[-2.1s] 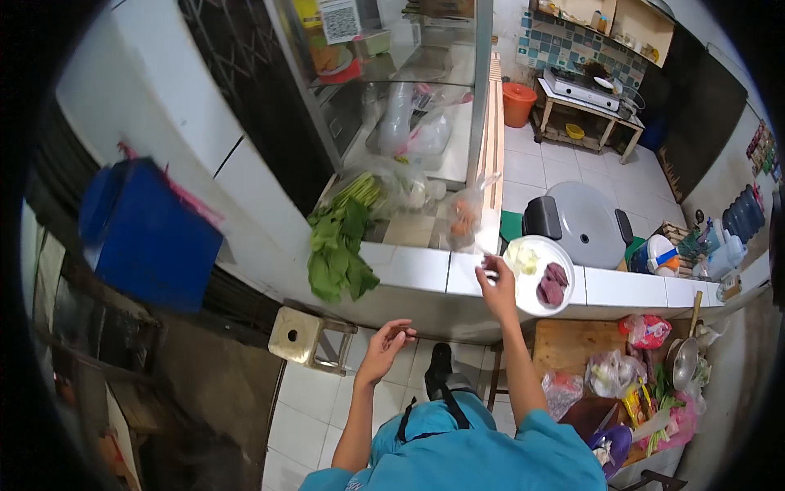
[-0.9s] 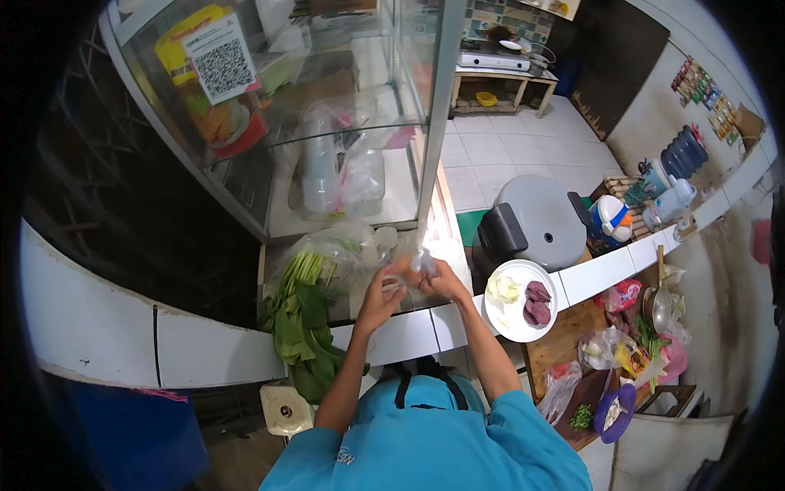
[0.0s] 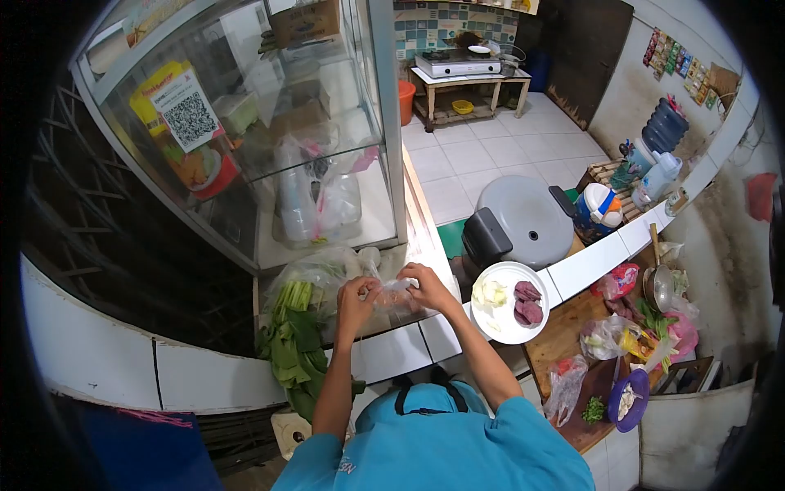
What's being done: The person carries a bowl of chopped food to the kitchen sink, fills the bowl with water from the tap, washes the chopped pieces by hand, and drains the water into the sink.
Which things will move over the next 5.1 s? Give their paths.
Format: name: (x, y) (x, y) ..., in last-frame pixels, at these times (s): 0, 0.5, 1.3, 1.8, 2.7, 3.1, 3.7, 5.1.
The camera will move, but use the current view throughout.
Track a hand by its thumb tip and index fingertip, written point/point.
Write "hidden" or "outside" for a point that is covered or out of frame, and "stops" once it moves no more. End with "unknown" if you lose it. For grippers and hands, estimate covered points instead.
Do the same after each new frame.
purple plastic bowl: (628, 400) (628, 400) (628, 400) (628, 400) (628, 400) (628, 400) (628, 400) (656, 403)
chopped white food pieces: (627, 400) (627, 400) (627, 400) (627, 400) (627, 400) (627, 400) (627, 400) (650, 407)
left hand: (379, 289)/(375, 282) (381, 295)/(379, 288) (383, 289)/(380, 279) (484, 310)/(487, 305) (593, 420)/(593, 417) (578, 459)/(577, 452) (604, 480)/(602, 473) (642, 426)/(640, 413)
right hand: (406, 288)/(400, 280) (404, 297)/(400, 287) (426, 306)/(416, 277) (505, 336)/(502, 311) (608, 424)/(609, 411) (602, 438)/(598, 431) (629, 457)/(628, 452) (663, 408)/(665, 403)

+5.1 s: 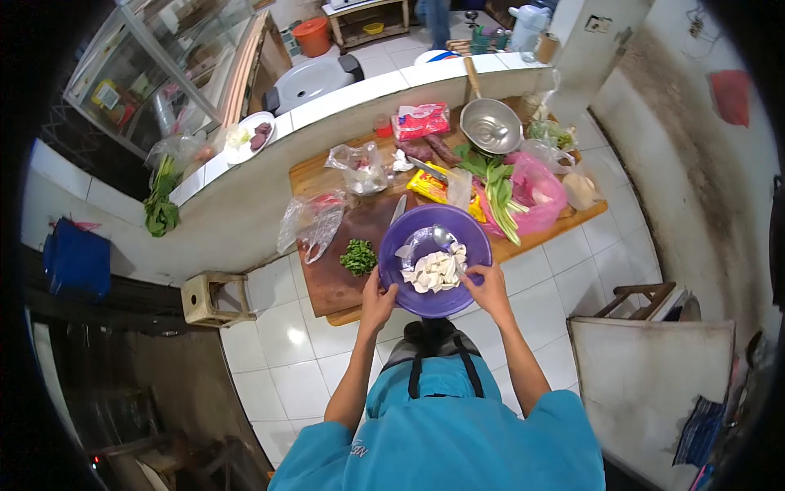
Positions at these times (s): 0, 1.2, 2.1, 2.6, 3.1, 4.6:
purple plastic bowl: (434, 260) (671, 263) (720, 246) (740, 247) (748, 265) (732, 373)
metal spoon: (446, 244) (655, 273) (703, 264) (725, 263) (731, 282) (714, 378)
chopped white food pieces: (435, 270) (662, 273) (711, 250) (733, 248) (742, 263) (730, 368)
left hand: (395, 286)/(389, 263) (651, 248)/(656, 238) (745, 148)/(746, 150) unknown
right hand: (463, 279)/(469, 272) (680, 294)/(680, 306) (722, 266)/(717, 267) (742, 261)/(737, 263) (747, 272)/(743, 272) (731, 375)/(729, 373)

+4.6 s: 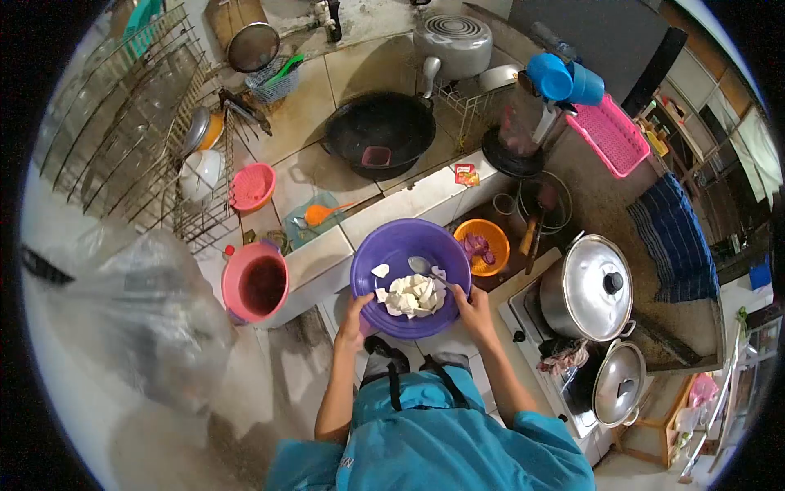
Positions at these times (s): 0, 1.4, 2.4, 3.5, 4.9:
purple plastic bowl: (411, 279) (377, 212) (383, 208) (388, 208) (365, 216)
metal spoon: (428, 271) (406, 199) (415, 196) (424, 223) (392, 216)
chopped white food pieces: (413, 295) (380, 224) (386, 218) (390, 222) (366, 231)
left hand: (368, 292)/(373, 281) (333, 239)/(339, 232) (338, 235)/(343, 224) (344, 232)/(348, 222) (324, 226)/(330, 221)
right hand: (455, 285)/(451, 291) (433, 199)/(440, 210) (442, 200)/(445, 201) (439, 216)/(439, 227) (410, 216)/(423, 225)

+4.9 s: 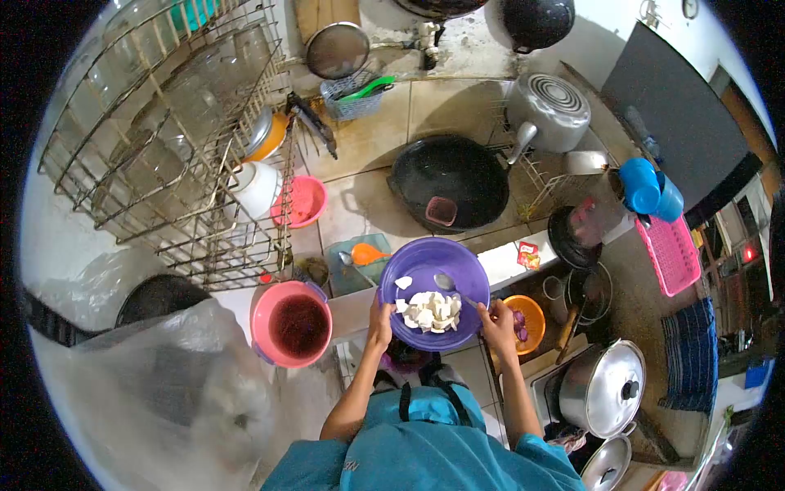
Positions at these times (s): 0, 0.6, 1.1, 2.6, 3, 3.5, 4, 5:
purple plastic bowl: (433, 293) (427, 239) (432, 156) (448, 133) (453, 122) (424, 139) (423, 143) (408, 179)
metal spoon: (451, 287) (435, 231) (435, 231) (456, 128) (475, 118) hidden hidden (410, 174)
chopped white food pieces: (430, 311) (430, 256) (436, 171) (452, 146) (458, 134) (427, 151) (426, 156) (414, 191)
left hand: (389, 298)/(393, 287) (388, 255)/(389, 251) (404, 171)/(406, 170) (421, 144)/(422, 147) (431, 138)/(433, 138) (405, 151)/(405, 153) (405, 158)/(401, 159) (385, 201)/(383, 198)
right hand: (479, 304)/(488, 315) (476, 106)/(481, 101) (435, 23)/(435, 27) (474, 145)/(477, 139) (481, 120)/(484, 116) (453, 29)/(455, 25) (443, 25)/(444, 32) (440, 186)/(442, 180)

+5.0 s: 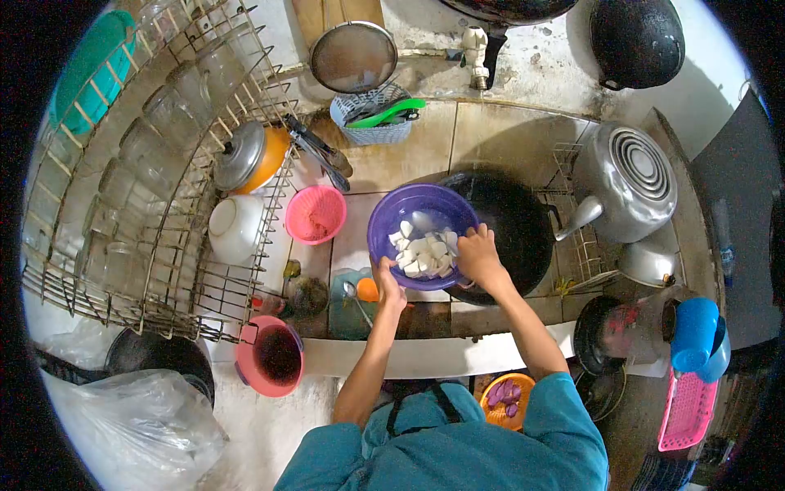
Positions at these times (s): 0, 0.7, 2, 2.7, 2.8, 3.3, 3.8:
purple plastic bowl: (423, 237) (404, 296) (399, 343) (398, 345) (398, 345) (395, 346) (394, 350)
metal spoon: (429, 227) (410, 303) (410, 388) (397, 363) (396, 365) (405, 355) (399, 359)
chopped white food pieces: (426, 254) (400, 316) (394, 359) (387, 368) stops
left hand: (389, 259)/(390, 251) (358, 320)/(361, 313) (351, 353)/(354, 351) (351, 353)/(354, 344) (352, 352)/(354, 344) (353, 354)/(342, 341) (373, 361)/(375, 347)
right hand: (458, 257)/(464, 248) (441, 302)/(445, 299) (440, 410)/(438, 397) (422, 386)/(419, 375) (423, 388)/(420, 375) (424, 376)/(424, 367) (417, 374)/(421, 370)

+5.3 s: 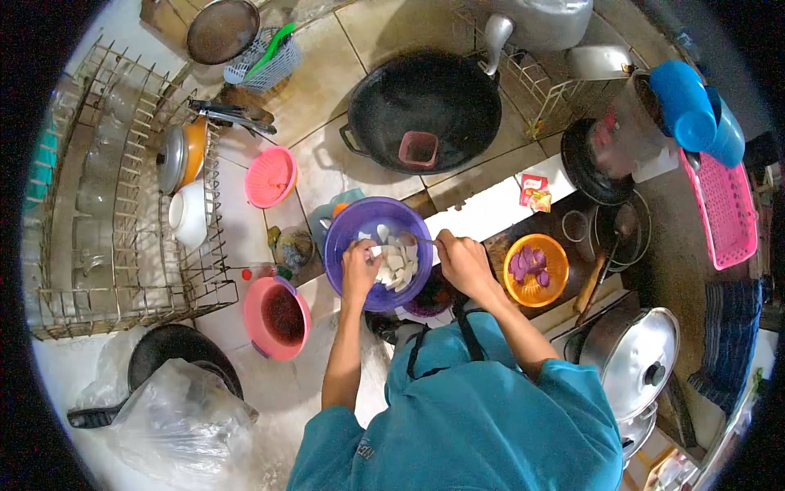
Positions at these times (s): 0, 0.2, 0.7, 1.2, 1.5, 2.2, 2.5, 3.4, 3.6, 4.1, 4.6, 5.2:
chopped white food pieces: (394, 263) (392, 264) (393, 265) (392, 265) (392, 264) (391, 262) (386, 256) (376, 249) stops
left hand: (379, 257)/(374, 246) (371, 256)/(371, 245) (373, 255)/(372, 242) (364, 253)/(368, 239) (372, 255)/(370, 239) (385, 255)/(380, 237) (404, 269)/(396, 240) (412, 269)/(400, 235) (404, 271)/(401, 232) (385, 275)/(395, 236) (407, 274)/(407, 242) (408, 269)/(401, 239)

